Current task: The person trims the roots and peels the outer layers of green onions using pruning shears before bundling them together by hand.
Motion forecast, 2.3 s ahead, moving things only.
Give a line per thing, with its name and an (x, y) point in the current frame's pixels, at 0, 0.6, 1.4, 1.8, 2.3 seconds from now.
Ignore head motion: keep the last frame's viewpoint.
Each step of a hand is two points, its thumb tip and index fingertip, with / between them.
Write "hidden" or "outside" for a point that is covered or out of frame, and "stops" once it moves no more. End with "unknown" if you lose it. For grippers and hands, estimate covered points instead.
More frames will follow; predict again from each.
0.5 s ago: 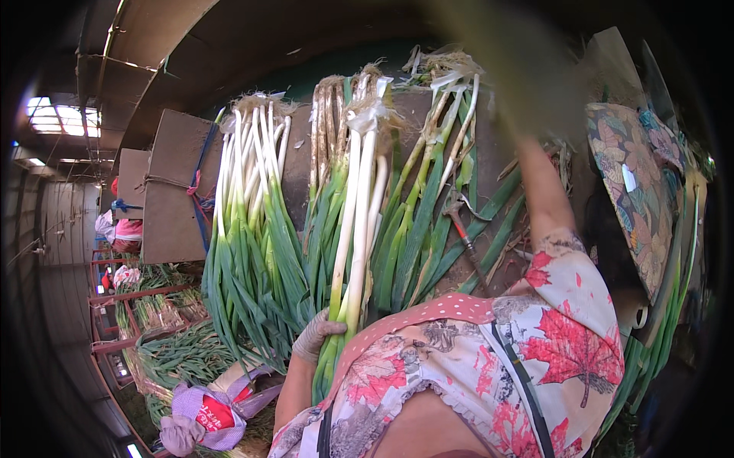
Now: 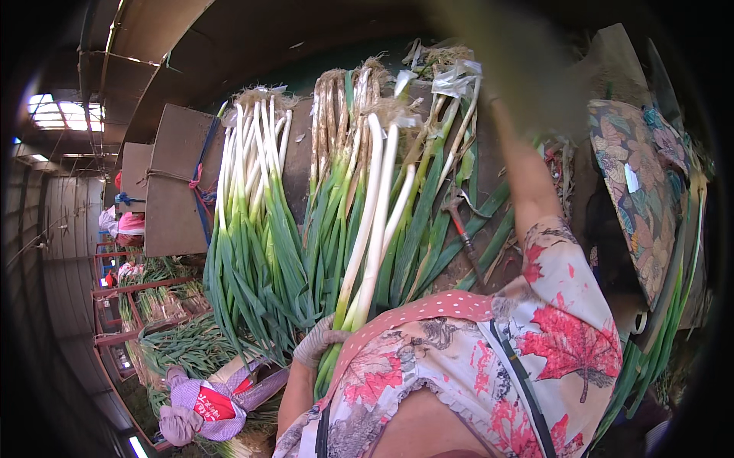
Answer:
bunch of peeled green onions: (360, 273) (343, 297) (186, 255) (226, 241) (228, 250)
left hand: (350, 335)/(358, 315) (330, 352)/(341, 332) (177, 224)/(180, 219) (218, 237)/(202, 231) (401, 185)/(397, 174)
right hand: (444, 75)/(442, 75) (389, 137)/(375, 128) (357, 340)/(351, 331) (457, 197)/(467, 166) (456, 231)/(467, 199)

